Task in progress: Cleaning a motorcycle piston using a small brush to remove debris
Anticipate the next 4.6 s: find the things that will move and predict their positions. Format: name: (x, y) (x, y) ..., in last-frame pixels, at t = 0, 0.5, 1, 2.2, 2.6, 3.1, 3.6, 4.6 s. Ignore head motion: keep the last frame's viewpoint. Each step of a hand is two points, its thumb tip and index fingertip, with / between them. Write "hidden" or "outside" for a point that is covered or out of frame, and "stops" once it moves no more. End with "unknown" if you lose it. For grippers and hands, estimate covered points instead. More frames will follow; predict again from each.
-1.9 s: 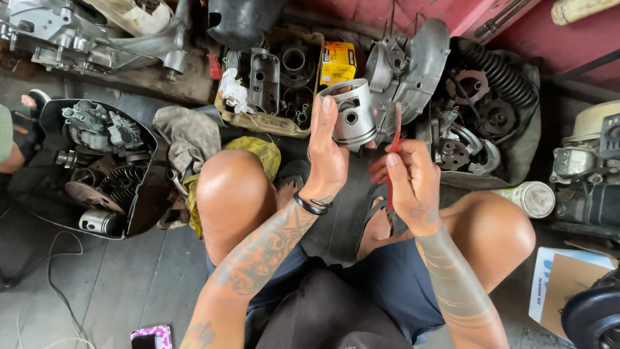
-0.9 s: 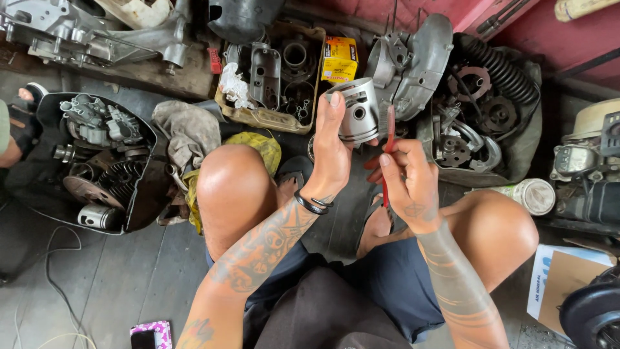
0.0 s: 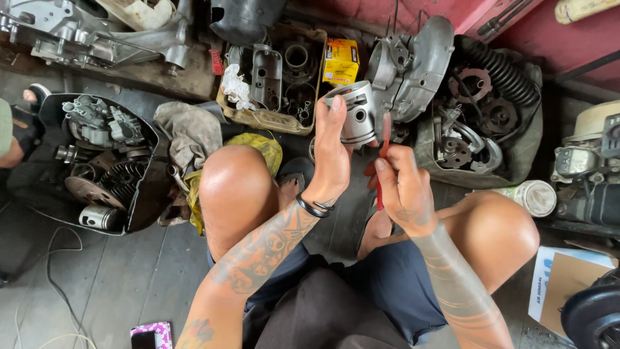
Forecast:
silver metal piston: (356, 114) (353, 112) (352, 112) (348, 107) (340, 101) (337, 100) (341, 102) (342, 106)
left hand: (338, 102)/(345, 96) (334, 101)/(340, 93) (329, 107)/(331, 97) (337, 99)/(337, 90) (333, 95)/(322, 84) (335, 93)/(320, 80) (341, 96)/(323, 84) (323, 95)/(332, 89)
right hand: (379, 160)/(377, 159) (382, 158)/(381, 153) (385, 158)/(381, 154) (377, 168)/(374, 158) (397, 160)/(391, 136) stops

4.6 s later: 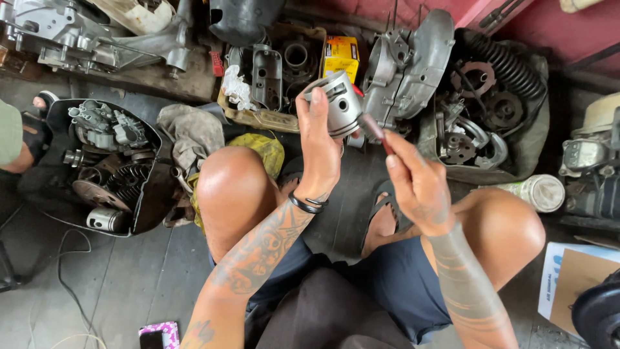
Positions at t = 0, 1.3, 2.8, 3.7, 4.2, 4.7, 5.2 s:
left hand: (316, 95)/(326, 87) (338, 91)/(311, 85) (341, 87)/(328, 83) (324, 96)/(340, 94) (313, 93)/(357, 88) (307, 92)/(349, 81) (327, 99)/(344, 82)

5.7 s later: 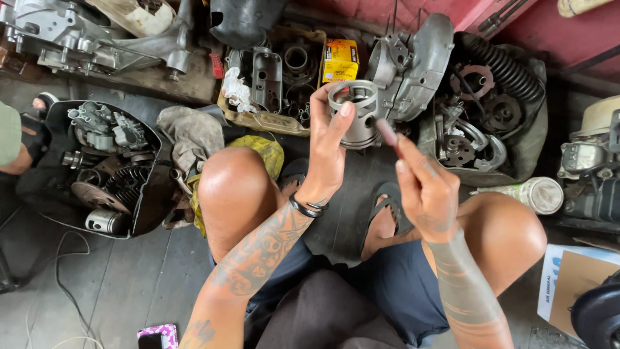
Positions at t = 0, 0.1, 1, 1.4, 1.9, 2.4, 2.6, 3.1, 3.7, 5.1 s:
silver metal piston: (354, 114) (354, 115) (359, 120) (359, 119) (366, 128) stops
small red-handled brush: (398, 150) (396, 148) (385, 168) (403, 150) (401, 157) (404, 152) (393, 159) (406, 147) (404, 148) (409, 145)
left hand: (345, 106)/(339, 86) (348, 106)/(340, 86) (328, 97)/(374, 101) (331, 94)/(372, 90) (349, 100)/(381, 100) (348, 103)/(376, 102) (353, 107)/(377, 107) (354, 105)/(369, 101) (348, 106)/(362, 100) (360, 112)/(359, 98)
right hand: (403, 160)/(395, 133) (402, 163)/(392, 139) (388, 179)/(379, 159) (406, 154)/(389, 136) (403, 162)/(394, 148) (409, 158)/(400, 153) (395, 167)/(389, 160) (413, 154)/(404, 150) (409, 155)/(401, 150) (415, 152)/(409, 143)

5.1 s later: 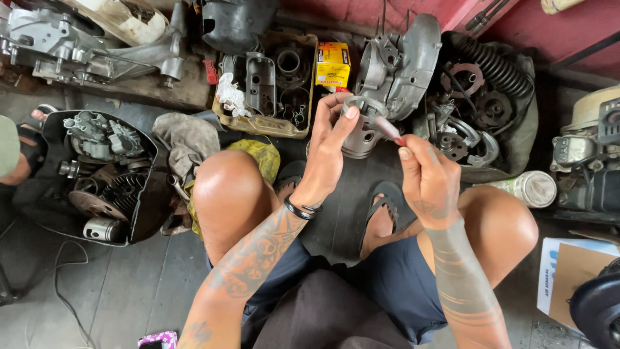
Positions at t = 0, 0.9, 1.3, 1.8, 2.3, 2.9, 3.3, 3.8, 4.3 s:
silver metal piston: (360, 127) (356, 126) (355, 126) (355, 130) (359, 130) (364, 131) (363, 135) (365, 134) (367, 138)
small red-handled brush: (401, 142) (393, 146) (383, 155) (398, 147) (400, 142) (397, 146) (408, 139) (389, 153) (403, 146)
left hand: (351, 112)/(350, 98) (335, 106)/(345, 100) (329, 103)/(358, 107) (326, 102)/(367, 110) (344, 105)/(368, 114) (354, 111)/(364, 115) (356, 113)/(367, 117) (355, 111)/(365, 115) (357, 110)/(369, 119)
right hand: (407, 149)/(401, 141) (396, 153)/(391, 145) (387, 162)/(382, 155) (401, 154)/(395, 147) (404, 151)/(397, 143) (402, 153)/(392, 149) (413, 147)/(404, 142) (392, 157)/(386, 155) (408, 153)/(400, 150)

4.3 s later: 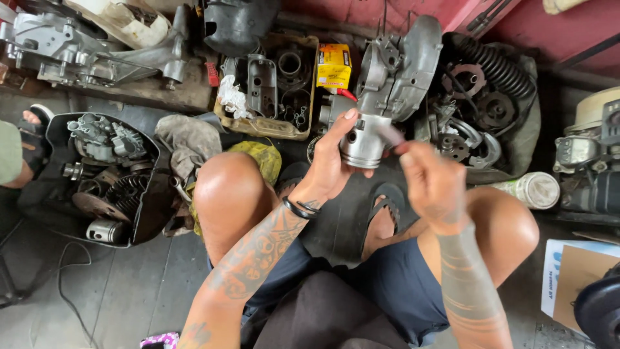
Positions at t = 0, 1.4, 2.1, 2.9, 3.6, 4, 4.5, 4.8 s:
small red-handled brush: (402, 148) (393, 159) (396, 155) (410, 149) (396, 156) (397, 156) (414, 148) (404, 153)
left hand: (356, 113)/(368, 121) (361, 114)/(378, 135) (358, 109)/(368, 129) (364, 111)/(379, 135) stops
right hand: (407, 156)/(398, 152) (395, 163)/(390, 159) (400, 161)/(393, 157) (413, 153)/(409, 151) (397, 162)/(392, 158) (400, 162)/(397, 158) (414, 153)/(409, 151) (408, 155)/(403, 153)

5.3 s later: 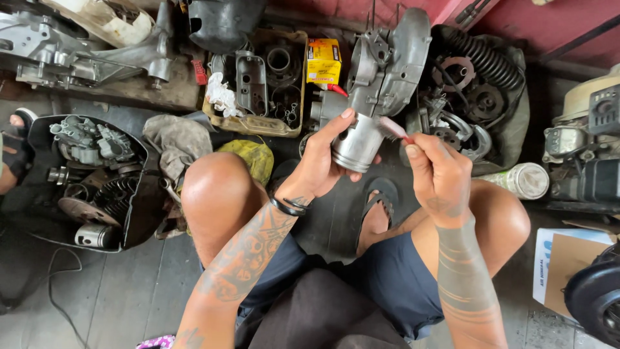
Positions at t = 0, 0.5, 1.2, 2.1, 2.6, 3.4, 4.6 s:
small red-handled brush: (408, 141) (396, 148) (406, 143) (410, 141) (405, 142) (392, 153) (394, 151)
right hand: (411, 144)/(406, 143) (398, 152)/(394, 150) (410, 148)/(404, 147) (414, 145)/(408, 144) (410, 148)/(404, 147) (394, 155)/(390, 153) (393, 156)/(392, 150)

